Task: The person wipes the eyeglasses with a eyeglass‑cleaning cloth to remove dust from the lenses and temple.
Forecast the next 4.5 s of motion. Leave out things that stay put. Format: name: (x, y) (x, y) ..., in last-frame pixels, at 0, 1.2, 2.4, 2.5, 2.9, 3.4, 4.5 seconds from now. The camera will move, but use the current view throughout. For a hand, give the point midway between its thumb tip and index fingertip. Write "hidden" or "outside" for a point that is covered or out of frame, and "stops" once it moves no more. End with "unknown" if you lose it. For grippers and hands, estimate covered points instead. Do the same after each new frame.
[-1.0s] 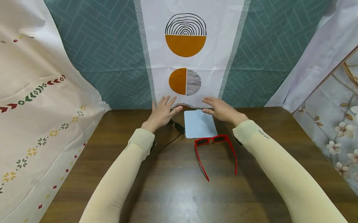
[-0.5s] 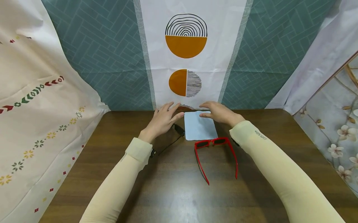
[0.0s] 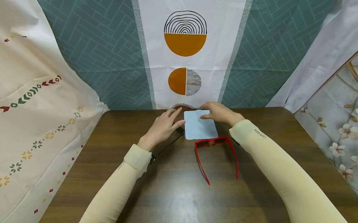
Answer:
black sunglasses: (178, 131) (178, 131) (178, 131) (165, 123) (170, 123) (171, 123) (174, 124)
left hand: (182, 115) (182, 134) stops
right hand: (198, 114) (198, 121) stops

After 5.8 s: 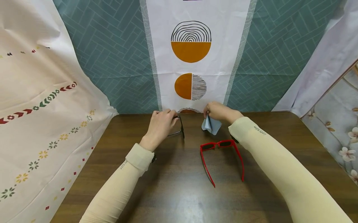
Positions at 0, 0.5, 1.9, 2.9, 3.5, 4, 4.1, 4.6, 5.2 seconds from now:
black sunglasses: (181, 126) (180, 126) (182, 125) (188, 127) (191, 130) (196, 132) (197, 133) (199, 132) (200, 135)
light blue cleaning cloth: (211, 125) (209, 123) (208, 120) (205, 115) (208, 113) (207, 115) (206, 116) (201, 115) (196, 116)
left hand: (175, 119) (174, 117) (176, 114) (181, 112) (184, 112) (188, 113) stops
right hand: (207, 115) (205, 114) (207, 114) (206, 109) (210, 107) (209, 110) (208, 110) (200, 115) (191, 122)

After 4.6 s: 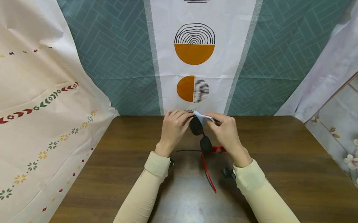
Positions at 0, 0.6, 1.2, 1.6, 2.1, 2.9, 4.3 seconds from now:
light blue cleaning cloth: (204, 118) (199, 119) (195, 119) (199, 126) (203, 126) (197, 119) (193, 121)
right hand: (203, 118) (194, 125) (193, 126) (196, 123) (201, 117) (195, 121) (192, 126)

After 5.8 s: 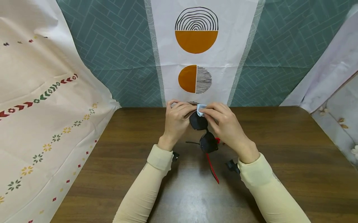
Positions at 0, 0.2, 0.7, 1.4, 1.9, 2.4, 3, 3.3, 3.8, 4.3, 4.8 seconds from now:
black sunglasses: (204, 131) (203, 131) (199, 126) (207, 131) (209, 133) (206, 128) (206, 125) (209, 127) (211, 129) (209, 132) (202, 124)
light blue cleaning cloth: (201, 110) (201, 112) (204, 123) (205, 108) (201, 112) (200, 118) (209, 115) (210, 106) (206, 108) (197, 119) (202, 127)
left hand: (196, 108) (195, 107) (187, 103) (199, 107) (198, 107) (196, 103) (196, 103) (199, 105) (200, 106) (197, 105) (192, 102)
right hand: (200, 114) (201, 116) (204, 126) (204, 112) (199, 117) (200, 124) (210, 118) (210, 109) (205, 111) (197, 124) (204, 130)

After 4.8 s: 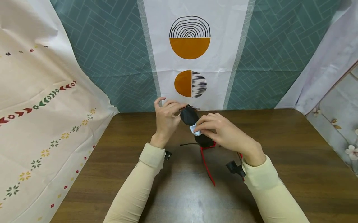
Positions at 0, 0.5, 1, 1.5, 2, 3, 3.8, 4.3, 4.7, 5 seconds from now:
black sunglasses: (196, 127) (196, 126) (194, 125) (194, 125) (191, 125) stops
light blue cleaning cloth: (195, 129) (201, 120) (204, 129) (198, 125) (194, 133) (198, 125) (206, 134) (196, 124) (194, 131) (195, 137)
left hand: (186, 106) (186, 105) (182, 105) (182, 104) (181, 105) (181, 106) (178, 106) (182, 105) (181, 104) (179, 104)
right hand: (197, 133) (203, 122) (203, 131) (199, 129) (195, 138) (197, 128) (204, 136) (196, 126) (194, 135) (196, 142)

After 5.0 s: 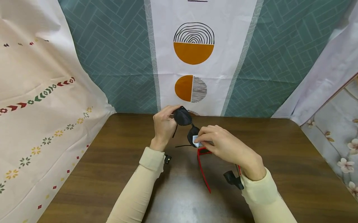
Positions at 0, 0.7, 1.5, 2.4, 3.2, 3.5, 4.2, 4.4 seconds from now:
black sunglasses: (190, 126) (189, 128) (189, 126) (187, 123) (182, 117) (182, 116) (193, 113) (194, 113)
light blue cleaning cloth: (196, 141) (194, 128) (194, 144) (209, 138) (206, 128) (202, 129) (214, 120) (214, 121)
left hand: (181, 107) (179, 109) (178, 108) (174, 105) (161, 105) (162, 105) (172, 106) (178, 108)
right hand: (197, 146) (195, 130) (194, 149) (208, 141) (209, 125) (204, 126) (216, 115) (218, 113)

